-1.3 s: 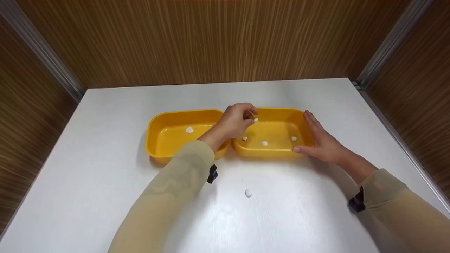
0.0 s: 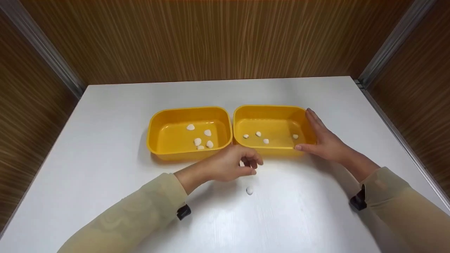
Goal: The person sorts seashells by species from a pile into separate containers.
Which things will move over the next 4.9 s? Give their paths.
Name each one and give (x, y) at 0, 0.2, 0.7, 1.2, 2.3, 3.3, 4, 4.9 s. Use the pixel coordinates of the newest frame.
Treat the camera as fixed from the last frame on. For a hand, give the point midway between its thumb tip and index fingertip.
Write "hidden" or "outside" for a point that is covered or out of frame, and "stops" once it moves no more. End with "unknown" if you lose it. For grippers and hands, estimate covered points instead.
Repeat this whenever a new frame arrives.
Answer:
small white seashell: (250, 190) (250, 190) (250, 190) (250, 190) (249, 190) (249, 190) (249, 188) (252, 140)
left hand: (262, 168) (257, 178) (254, 186) (254, 189) (253, 189) (252, 189) (253, 187) (258, 141)

